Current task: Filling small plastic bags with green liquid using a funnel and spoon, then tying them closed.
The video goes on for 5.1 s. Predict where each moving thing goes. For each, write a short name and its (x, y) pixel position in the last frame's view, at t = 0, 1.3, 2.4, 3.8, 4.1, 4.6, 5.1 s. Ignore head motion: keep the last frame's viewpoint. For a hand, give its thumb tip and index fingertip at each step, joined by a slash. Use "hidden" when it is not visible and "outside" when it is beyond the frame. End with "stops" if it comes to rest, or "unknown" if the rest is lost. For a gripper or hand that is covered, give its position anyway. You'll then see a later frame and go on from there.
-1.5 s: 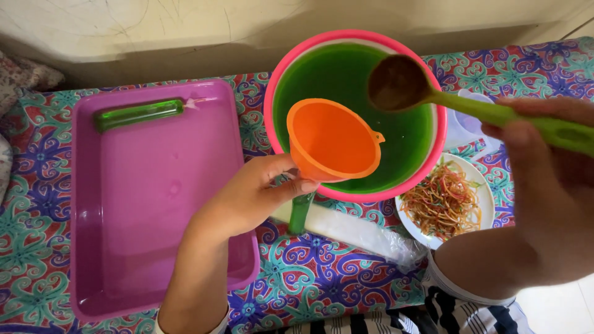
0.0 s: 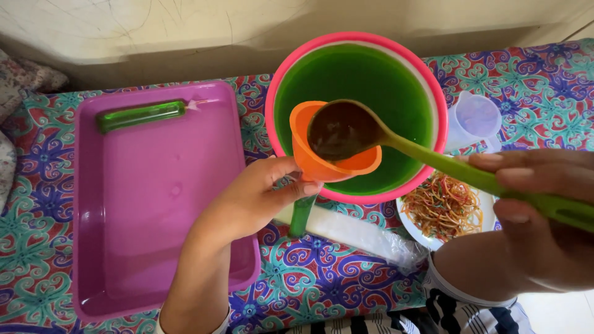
orange plastic funnel: (329, 153) (357, 172) (357, 209) (490, 107) stops
green long-handled spoon: (413, 150) (537, 106) (503, 132) stops
narrow plastic bag of green liquid: (301, 213) (310, 221) hidden hidden (332, 227) (374, 216) (372, 219)
left hand: (320, 186)/(331, 183) (339, 211)/(348, 211) (331, 230)/(339, 231) (330, 237)/(342, 208) (345, 244)/(342, 185) (384, 248)/(389, 211) (383, 248)/(396, 232)
right hand: (513, 196)/(514, 174) (589, 95)/(582, 96) (413, 247)/(383, 239) (339, 230)/(343, 215) (348, 228)/(351, 222) (393, 185)/(403, 186) (384, 169)/(393, 172)

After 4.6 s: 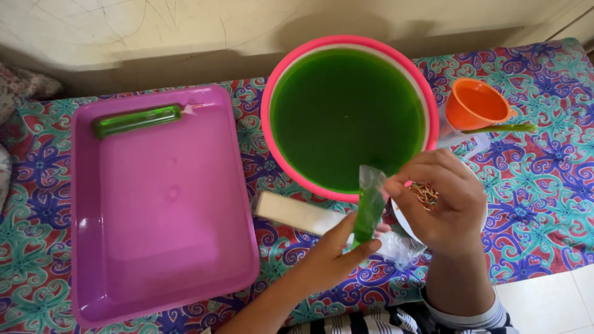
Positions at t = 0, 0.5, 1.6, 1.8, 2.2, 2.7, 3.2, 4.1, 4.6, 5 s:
narrow plastic bag of green liquid: (368, 212) (367, 215) (359, 208) (357, 211) (364, 206) (365, 210) (365, 209) (359, 209) (337, 219) (345, 217)
left hand: (379, 242)/(384, 207) (378, 243)/(391, 227) (362, 227)/(359, 199) (360, 225)/(354, 202) (370, 235)/(376, 223) (374, 240)/(388, 226) (373, 240)/(387, 226) (362, 227)/(356, 203) (358, 240)/(337, 208) (364, 234)/(347, 207)
right hand: (386, 181)/(395, 182) (377, 166)/(386, 168) (391, 184)/(397, 185) (396, 195)/(402, 191) (386, 176)/(397, 176) (377, 166)/(385, 169) (378, 167)/(386, 170) (394, 186)/(399, 185) (369, 208)/(370, 203) (367, 214)/(371, 208)

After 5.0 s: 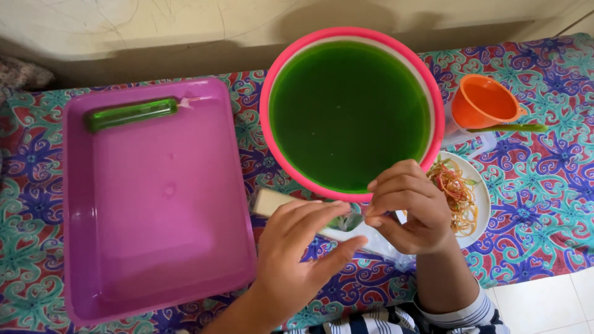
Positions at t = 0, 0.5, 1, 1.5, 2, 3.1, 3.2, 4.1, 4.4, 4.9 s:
narrow plastic bag of green liquid: (343, 220) (347, 211) (342, 210) (340, 214) (343, 215) (325, 218) (330, 214) (339, 222) (343, 227) (350, 235)
left hand: (363, 238)/(346, 210) (352, 210)/(356, 202) (352, 234)/(337, 180) (353, 214)/(349, 211) (354, 211)/(349, 212) (350, 227)/(352, 223) (359, 225)/(347, 211) (356, 238)/(351, 179) (350, 226)/(367, 221) (359, 226)/(366, 224)
right hand: (367, 216)/(372, 210) (369, 227)/(368, 200) (357, 213)/(361, 209) (359, 213)/(360, 206) (355, 213)/(359, 206) (355, 224)/(358, 214) (352, 229)/(354, 211) (359, 232)/(355, 230) (358, 224)/(358, 217) (367, 225)/(362, 217)

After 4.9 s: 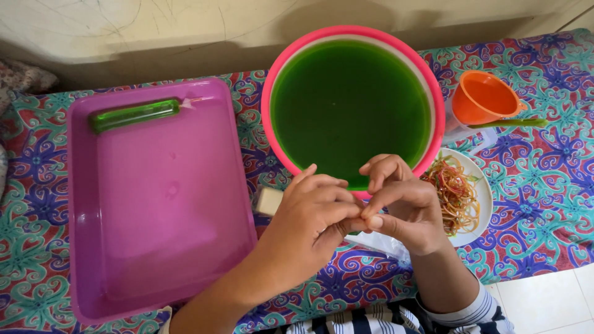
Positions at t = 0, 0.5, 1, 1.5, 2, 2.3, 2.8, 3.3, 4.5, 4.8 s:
narrow plastic bag of green liquid: (353, 231) (345, 225) (359, 250) (357, 242) (353, 241) (354, 246) (353, 248) (355, 279) (327, 231) (329, 228)
left hand: (362, 222)/(369, 220) (343, 212)/(355, 218) (360, 228)/(363, 245) (350, 222)/(356, 231) (351, 219)/(358, 229) (349, 221)/(356, 232) (354, 224)/(360, 234) (347, 259)/(376, 273) (326, 219)/(331, 224) (328, 220)/(333, 216)
right hand: (369, 221)/(365, 214) (342, 229)/(336, 209) (385, 266)/(326, 203) (374, 223)/(338, 233) (371, 250)/(345, 222) (365, 219)/(340, 236) (361, 221)/(343, 245) (359, 228)/(351, 221) (432, 185)/(427, 179) (445, 177)/(444, 174)

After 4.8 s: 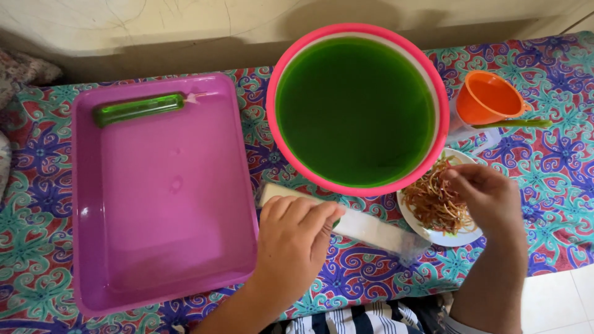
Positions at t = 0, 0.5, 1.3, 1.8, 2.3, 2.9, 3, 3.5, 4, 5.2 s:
thin rubber band: hidden hidden hidden (461, 169) (456, 180) (461, 177) (465, 174) (378, 207) (353, 209) hidden
left hand: (335, 214)/(339, 211) (340, 205)/(347, 212) (351, 203)/(355, 211) (348, 203)/(352, 209) (351, 201)/(354, 210) (351, 201)/(355, 208) (351, 200)/(354, 208) (348, 195)/(353, 208) (351, 199)/(352, 217) (338, 215)/(350, 224)
right hand: (449, 175)/(448, 172) (437, 197)/(440, 171) (428, 174)/(422, 168) (471, 167)/(467, 159) (467, 178)/(463, 167) (471, 186)/(460, 155) (470, 184)/(464, 160) (380, 218)/(378, 196) (349, 224)/(360, 212) (358, 219)/(351, 219)

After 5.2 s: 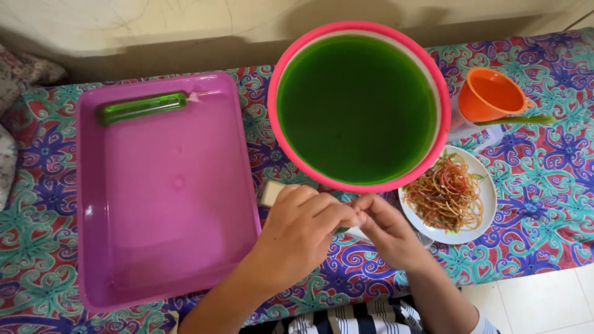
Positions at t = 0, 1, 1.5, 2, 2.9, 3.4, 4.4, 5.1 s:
narrow plastic bag of green liquid: (343, 228) (378, 294) (399, 276) (376, 246) (346, 207) (337, 214) (341, 208) (340, 209)
thin rubber band: hidden (363, 234) (370, 272) hidden hidden hidden (344, 192) (344, 195)
left hand: (338, 213)/(351, 222) (344, 243)/(362, 245) (346, 242)/(370, 243) (362, 284)/(352, 263) (333, 197)/(343, 200) (326, 196)/(335, 196) (330, 197)/(341, 198) (332, 197)/(338, 198)
right hand: (359, 217)/(352, 218) (370, 226)/(363, 229) (368, 279)/(365, 291) (371, 257)/(363, 260) (358, 195)/(375, 198) (349, 211)/(360, 187) (345, 201)/(345, 191) (346, 202)/(349, 201)

